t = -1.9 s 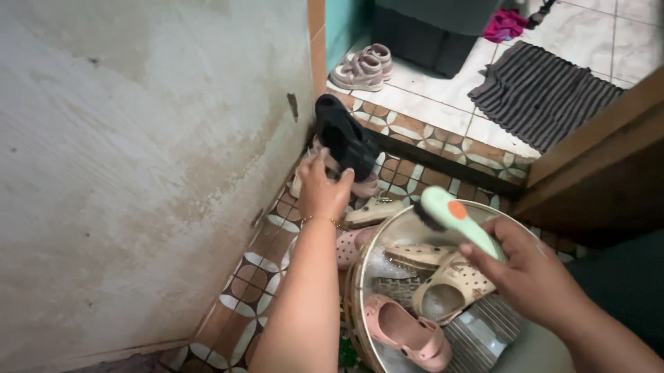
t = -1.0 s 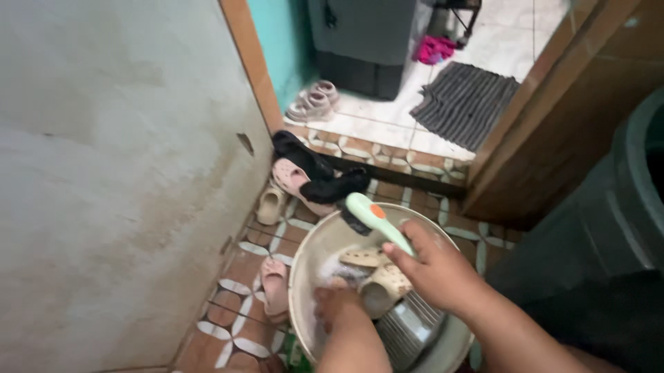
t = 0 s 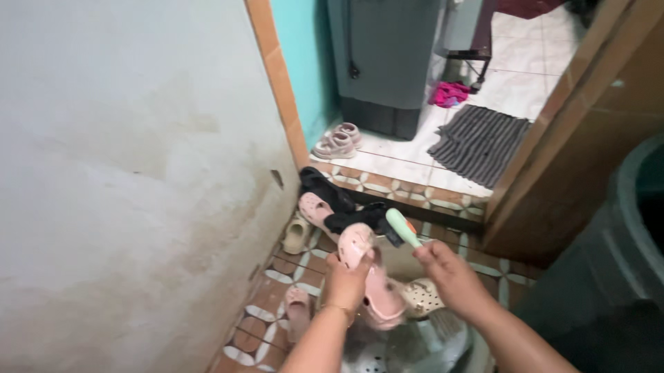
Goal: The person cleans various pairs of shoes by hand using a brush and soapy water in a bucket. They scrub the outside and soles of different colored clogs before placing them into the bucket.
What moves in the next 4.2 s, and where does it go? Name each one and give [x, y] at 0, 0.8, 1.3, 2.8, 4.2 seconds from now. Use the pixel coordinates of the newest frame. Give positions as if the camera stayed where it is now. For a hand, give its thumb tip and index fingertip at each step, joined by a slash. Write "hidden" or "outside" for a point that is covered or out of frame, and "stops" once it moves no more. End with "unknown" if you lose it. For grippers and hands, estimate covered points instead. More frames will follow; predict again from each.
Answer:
mint green scrub brush: [404, 229] [385, 263] [426, 225] [394, 280] [421, 247]
small pink clog: [371, 278] [373, 278] [388, 277] [383, 256] [370, 257]
left hand: [372, 255]/[349, 255] [386, 279]/[384, 242] [402, 292]/[391, 238] [386, 285]/[376, 225] [360, 263]/[376, 240]
right hand: [419, 250]/[415, 256] [402, 271]/[406, 271] [444, 235]/[440, 238] [408, 281]/[420, 285] [436, 244]/[434, 257]

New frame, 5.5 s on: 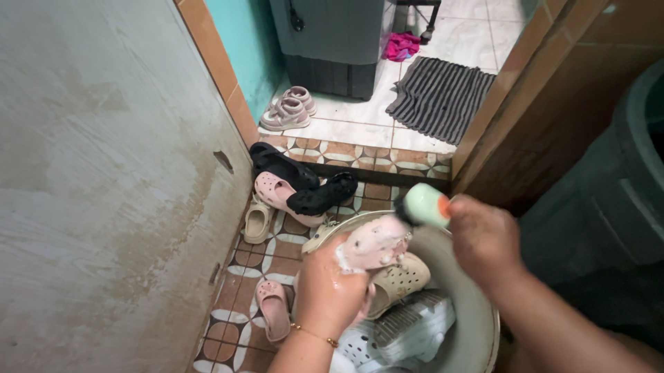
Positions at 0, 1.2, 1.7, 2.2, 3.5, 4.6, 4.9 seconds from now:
mint green scrub brush: [431, 207] [419, 207] [419, 225] [423, 214] [377, 251] [385, 242] [370, 257]
small pink clog: [373, 247] [373, 274] [374, 285] [374, 288] [352, 265] [367, 262] [344, 252]
left hand: [368, 262]/[366, 240] [370, 257]/[374, 235] [371, 262]/[382, 251] [365, 253]/[390, 269] [321, 226]/[342, 203] [334, 223]/[362, 210] [306, 216]/[334, 197]
right hand: [452, 206]/[443, 225] [443, 212]/[434, 232] [445, 230]/[422, 234] [450, 218]/[438, 238] [391, 257]/[416, 260] [382, 253]/[397, 265] [377, 276]/[390, 276]

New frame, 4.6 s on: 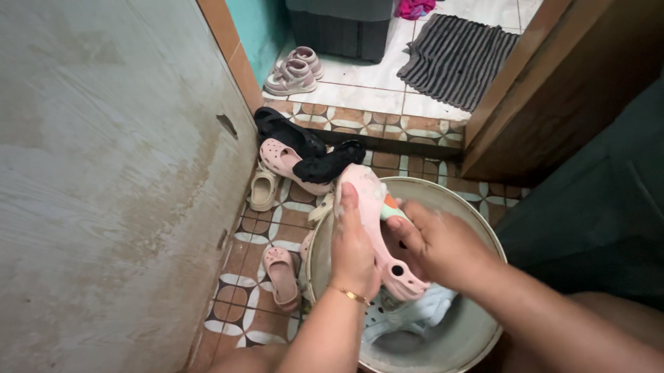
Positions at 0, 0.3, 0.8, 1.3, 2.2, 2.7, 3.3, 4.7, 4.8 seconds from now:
mint green scrub brush: [392, 210] [376, 225] [387, 213] [385, 216] [402, 229] [383, 229] [383, 215] [394, 216] [390, 212]
small pink clog: [373, 230] [350, 219] [370, 230] [371, 232] [371, 215] [358, 233] [375, 245] [380, 233] [381, 236]
left hand: [340, 189]/[369, 176] [310, 180]/[340, 161] [328, 186]/[343, 172] [353, 186]/[330, 171] [355, 189]/[363, 155] [319, 174]/[356, 176] [340, 190]/[350, 183] [374, 201]/[358, 169] [357, 190]/[355, 168]
right hand: [389, 221]/[404, 234] [383, 245]/[396, 245] [386, 227]/[401, 231] [386, 231]/[405, 225] [403, 209]/[400, 247] [400, 240]/[420, 246] [386, 229]/[404, 218] [387, 223]/[385, 237] [394, 228]/[405, 227]

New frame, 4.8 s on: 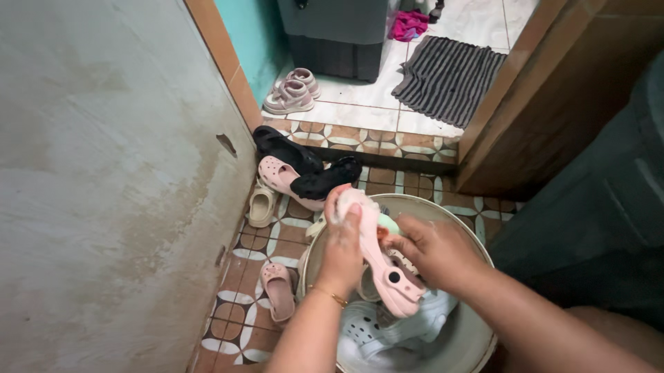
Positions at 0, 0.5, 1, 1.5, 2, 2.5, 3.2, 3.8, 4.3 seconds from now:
mint green scrub brush: [387, 227] [363, 262] [383, 231] [420, 190] [406, 203] [375, 230] [387, 229] [390, 224] [389, 232]
small pink clog: [378, 251] [336, 286] [370, 255] [328, 219] [323, 221] [355, 237] [379, 247] [380, 243] [378, 251]
left hand: [354, 207]/[352, 186] [350, 217]/[369, 235] [337, 206]/[354, 207] [269, 185]/[323, 176] [282, 188]/[326, 176] [323, 197]/[336, 178] [343, 200]/[360, 184] [338, 195]/[349, 180] [344, 203]/[359, 188]
right hand: [391, 243]/[402, 241] [390, 278]/[396, 263] [392, 240]/[394, 242] [430, 194]/[435, 208] [408, 222]/[424, 209] [389, 244]/[400, 242] [389, 240]/[399, 243] [396, 240]/[404, 239] [393, 244]/[399, 245]

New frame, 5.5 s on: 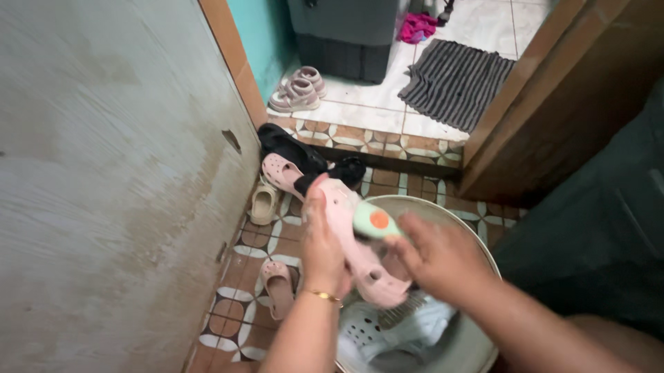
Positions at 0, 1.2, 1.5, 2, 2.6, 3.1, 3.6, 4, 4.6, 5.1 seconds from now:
mint green scrub brush: [377, 223] [435, 196] [381, 237] [378, 249] [374, 243] [373, 251] [388, 235] [397, 223] [387, 233] [377, 260]
small pink clog: [358, 242] [341, 221] [329, 215] [315, 212] [333, 216] [313, 213] [313, 209] [330, 203] [346, 211] [320, 205]
left hand: [309, 192]/[324, 173] [302, 185]/[350, 187] [310, 197]/[330, 185] [295, 198]/[324, 181] [303, 193]/[334, 183] [278, 191]/[327, 185] [271, 196]/[316, 179] [335, 220]/[317, 168] [353, 236]/[321, 169] [323, 213]/[307, 165]
right hand: [390, 243]/[398, 227] [463, 205]/[419, 217] [398, 239]/[394, 260] [399, 246]/[391, 257] [394, 238]/[386, 249] [395, 244]/[392, 259] [419, 231]/[420, 252] [426, 221]/[427, 252] [405, 227]/[411, 242] [399, 246]/[398, 264]

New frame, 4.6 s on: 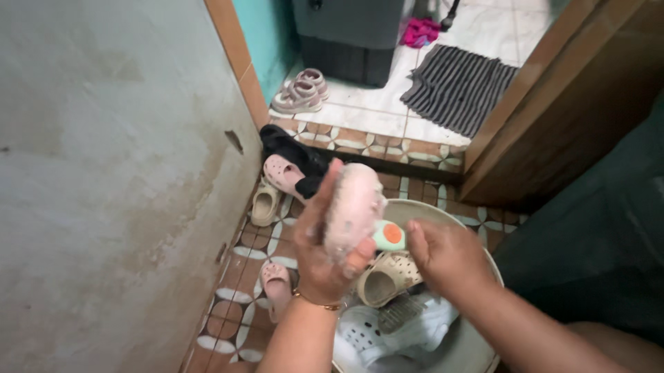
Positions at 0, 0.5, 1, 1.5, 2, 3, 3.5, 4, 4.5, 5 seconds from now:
mint green scrub brush: [390, 236] [380, 263] [385, 268] [392, 255] [399, 205] [392, 228] [394, 219] [398, 223] [386, 241] [381, 248]
small pink clog: [353, 212] [326, 206] [333, 214] [332, 212] [384, 251] [340, 226] [343, 228] [330, 216] [319, 204] [288, 222]
left hand: [361, 239]/[328, 170] [329, 215]/[313, 165] [340, 229]/[312, 170] [328, 211]/[326, 176] [347, 197]/[367, 209] [305, 189]/[323, 194] [299, 192]/[320, 196] [306, 211]/[335, 175] [326, 208]/[340, 209] [281, 208]/[305, 211]
right hand: [409, 230]/[414, 246] [403, 250]/[402, 267] [401, 257]/[404, 278] [408, 248]/[414, 273] [427, 217]/[415, 236] [409, 246]/[411, 264] [423, 234]/[409, 250] [423, 231]/[411, 259] [395, 261]/[412, 265] [390, 263]/[413, 269]

